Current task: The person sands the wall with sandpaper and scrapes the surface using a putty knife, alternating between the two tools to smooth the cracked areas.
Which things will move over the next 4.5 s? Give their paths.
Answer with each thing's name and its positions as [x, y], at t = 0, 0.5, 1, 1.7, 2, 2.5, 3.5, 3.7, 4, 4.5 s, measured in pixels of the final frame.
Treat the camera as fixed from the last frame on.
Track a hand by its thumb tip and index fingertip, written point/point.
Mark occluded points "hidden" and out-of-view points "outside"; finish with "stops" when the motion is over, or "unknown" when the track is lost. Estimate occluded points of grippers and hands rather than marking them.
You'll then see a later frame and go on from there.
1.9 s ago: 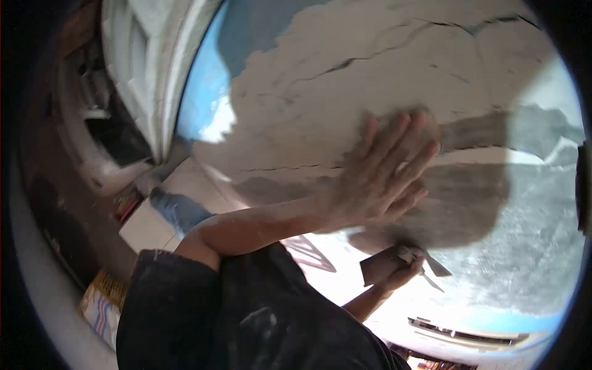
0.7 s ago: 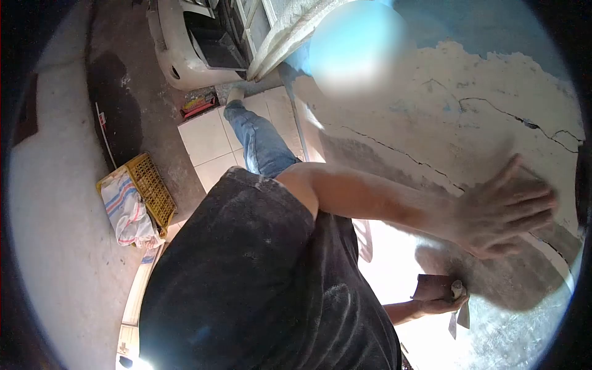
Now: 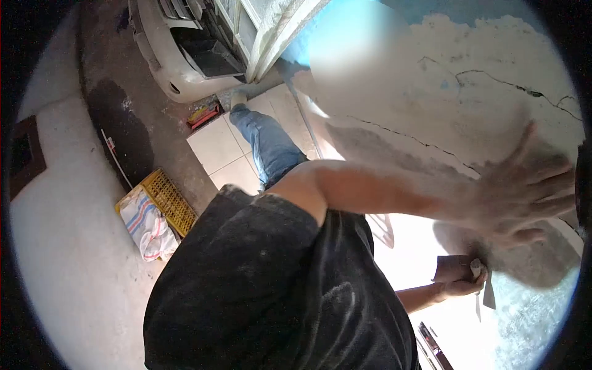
putty knife with wooden handle: [478, 279] [477, 279] [473, 278] [475, 281] [473, 281] [474, 280] [474, 280] [473, 278] [467, 277] [417, 271]
worn, white-speckled brown sandpaper: [541, 171] [549, 180] [499, 183] [484, 170] [490, 163] [449, 156] [469, 146] [466, 143] [444, 144] [383, 177]
folded brown sandpaper with pale backing: [452, 269] [450, 270] [445, 270] [446, 269] [445, 269] [446, 269] [445, 268] [444, 268] [443, 266] [397, 272]
left hand: [531, 238]/[563, 203] [531, 251]/[561, 217] [494, 237]/[527, 209] [483, 222]/[510, 183] [484, 215]/[511, 180] [456, 201]/[476, 172] [478, 199]/[502, 165] [469, 193]/[490, 161] [441, 168]/[460, 154] [382, 178]/[384, 170]
right hand: [482, 278]/[481, 263] [478, 278]/[480, 263] [478, 278]/[473, 265] [480, 276]/[471, 266] [479, 276]/[470, 265] [482, 272]/[474, 264] [481, 273]/[472, 263] [480, 272]/[471, 264] [474, 271]/[467, 265] [411, 256]/[410, 251]

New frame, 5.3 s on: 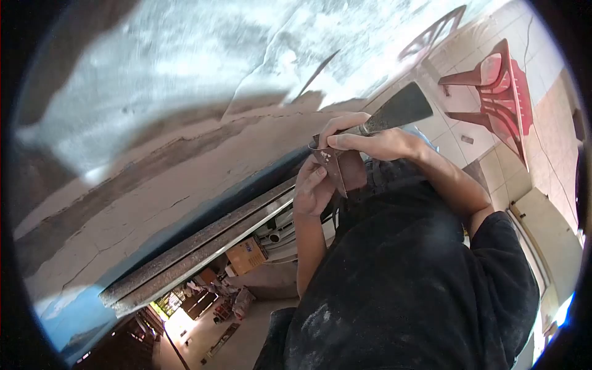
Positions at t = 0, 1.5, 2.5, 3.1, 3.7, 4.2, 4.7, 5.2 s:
putty knife with wooden handle: [377, 121] [300, 136] [314, 127] [300, 128] [289, 132] [239, 141] [319, 133] [314, 130]
worn, white-speckled brown sandpaper: [327, 165] [197, 218] stops
folded brown sandpaper with pale backing: [352, 172] [180, 211] [177, 213] [176, 213] [180, 210] stops
left hand: [324, 168]/[329, 159] [203, 230]/[197, 219] [198, 230]/[189, 221] [199, 228]/[190, 221] [202, 231]/[195, 219] stops
right hand: [336, 141]/[329, 147] [302, 141]/[297, 143] [304, 128]/[307, 130] [289, 132]/[296, 130] [272, 137]/[284, 133] [224, 158]/[242, 146] [315, 137]/[316, 140] [303, 132]/[308, 139]

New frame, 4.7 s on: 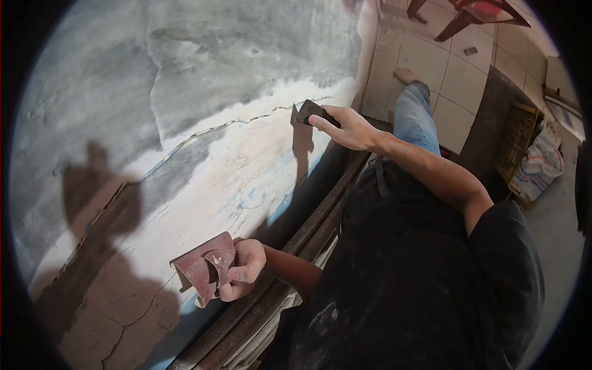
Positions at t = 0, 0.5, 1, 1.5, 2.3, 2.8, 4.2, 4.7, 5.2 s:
putty knife with wooden handle: [316, 116] [309, 116] [308, 116] [303, 115] [282, 120] [264, 129] [484, 102] [497, 122] [469, 162]
worn, white-speckled brown sandpaper: [219, 264] [219, 264] [221, 265] [222, 265] [221, 270] [222, 272] [297, 252] [406, 225] [371, 197]
folded brown sandpaper with pale backing: [196, 265] [195, 264] [198, 266] [199, 265] [197, 271] [199, 273] [315, 249] [408, 217] [376, 189]
left hand: [229, 276]/[224, 267] [226, 277]/[223, 266] [228, 281]/[225, 270] [231, 278]/[226, 269] [229, 282]/[222, 269] [229, 286]/[222, 273] [324, 256]/[315, 258] [423, 236]/[415, 231] [382, 206]/[382, 200]
right hand: [312, 120]/[320, 126] [295, 122]/[312, 131] [293, 123]/[308, 129] [288, 124]/[302, 128] [265, 136]/[286, 133] [240, 145]/[265, 149] [479, 113]/[477, 90] [499, 142]/[496, 130] [472, 158]/[464, 160]

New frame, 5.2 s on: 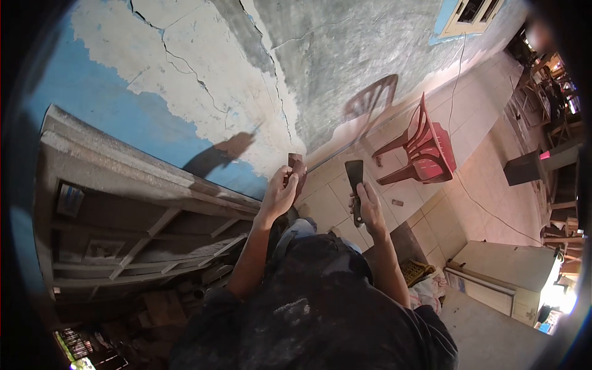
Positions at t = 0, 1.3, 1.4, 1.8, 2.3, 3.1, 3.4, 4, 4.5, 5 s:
putty knife with wooden handle: [356, 190] [290, 114] [288, 108] [290, 115] [292, 122] [285, 95] [289, 101] [287, 108] [286, 102] [281, 74]
worn, white-speckled brown sandpaper: [292, 166] [181, 124] [183, 125] [182, 125] [185, 124] [188, 124] stops
folded brown sandpaper with pale backing: [299, 164] [179, 107] [181, 107] [180, 108] [182, 108] [186, 109] [184, 110] [185, 113] stops
left hand: [295, 175]/[295, 176] [178, 129]/[176, 125] [179, 130]/[177, 125] [179, 130]/[176, 126] [183, 128]/[181, 124] [185, 129]/[183, 126] [185, 129]/[183, 127] [189, 128]/[188, 126] stops
right hand: [359, 185]/[354, 190] [281, 106]/[283, 122] [281, 104]/[282, 119] [282, 112]/[284, 126] [282, 113]/[285, 126] [277, 89]/[280, 106] [280, 96]/[281, 111] [278, 102]/[280, 118] [277, 94]/[275, 109] [269, 66]/[269, 82]

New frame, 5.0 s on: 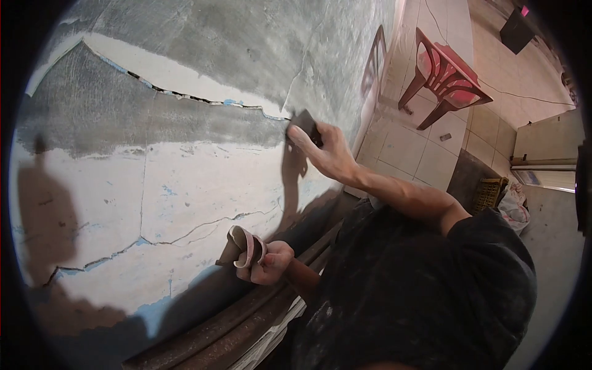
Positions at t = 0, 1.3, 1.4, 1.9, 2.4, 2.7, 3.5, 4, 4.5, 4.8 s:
putty knife with wooden handle: [308, 129] [318, 154] [311, 150] [288, 132] [402, 159] [443, 161] [433, 208] [435, 214] [375, 245] [347, 251]
worn, white-speckled brown sandpaper: [256, 252] [256, 253] [257, 252] [256, 253] [256, 258] [299, 245] [425, 228] [414, 210] [362, 209] [337, 217]
folded brown sandpaper with pale backing: [243, 246] [242, 244] [242, 244] [240, 246] [238, 246] [290, 233] [428, 211] [422, 200] [373, 203] [378, 185]
left hand: [262, 259]/[255, 256] [261, 263]/[258, 257] [260, 263]/[259, 257] [262, 263]/[257, 259] [258, 263]/[252, 262] [302, 251]/[299, 248] [419, 230]/[422, 210] [410, 209]/[408, 198] [353, 209]/[361, 204] [324, 213]/[334, 211]
right hand: [290, 132]/[299, 145] [305, 156]/[310, 166] [297, 152]/[300, 162] [272, 137]/[281, 148] [407, 161]/[404, 150] [441, 175]/[440, 167] [442, 218]/[433, 205] [435, 220]/[424, 203] [384, 202]/[365, 215] [377, 192]/[374, 193]

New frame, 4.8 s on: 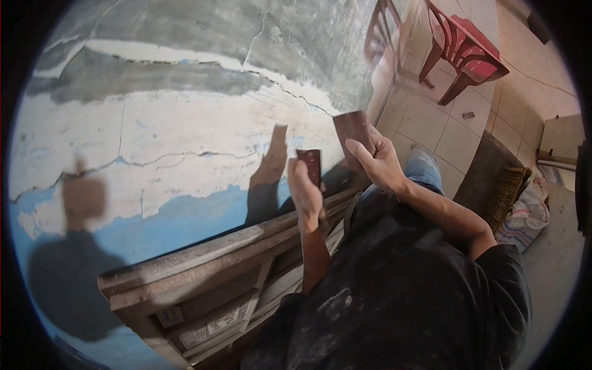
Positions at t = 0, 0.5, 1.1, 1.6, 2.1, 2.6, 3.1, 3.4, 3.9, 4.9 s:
putty knife with wooden handle: [319, 203] [207, 226] [182, 221] [181, 220] [185, 220] stops
worn, white-speckled brown sandpaper: [310, 166] [186, 251] [175, 249] [177, 254] stops
folded brown sandpaper with pale backing: [353, 135] [272, 90] [222, 89] [243, 96] [227, 95] [224, 96] [235, 100] [238, 96] [220, 97] [227, 96]
left hand: [295, 161]/[309, 161] [158, 256]/[172, 247] [160, 239]/[176, 235] stops
right hand: [350, 141]/[350, 144] [279, 114]/[263, 96] [220, 125]/[208, 97] [236, 130]/[222, 103] [227, 125]/[214, 101] [224, 117]/[214, 99] [225, 123]/[216, 106] [230, 116]/[219, 100] [219, 124]/[208, 97] [227, 121]/[214, 94]

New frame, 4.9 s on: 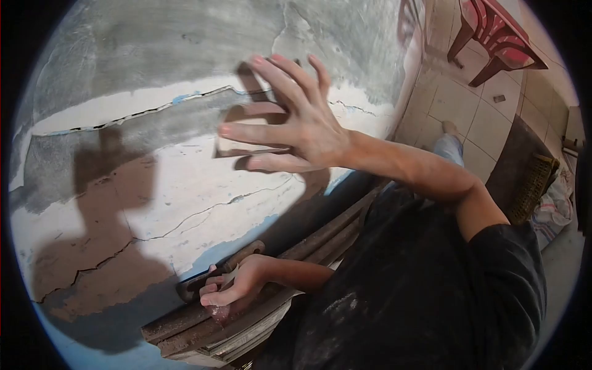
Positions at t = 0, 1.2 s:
folded brown sandpaper with pale backing: [250, 130] [314, 136]
right hand: [255, 164]/[232, 131] [319, 136]/[307, 121]

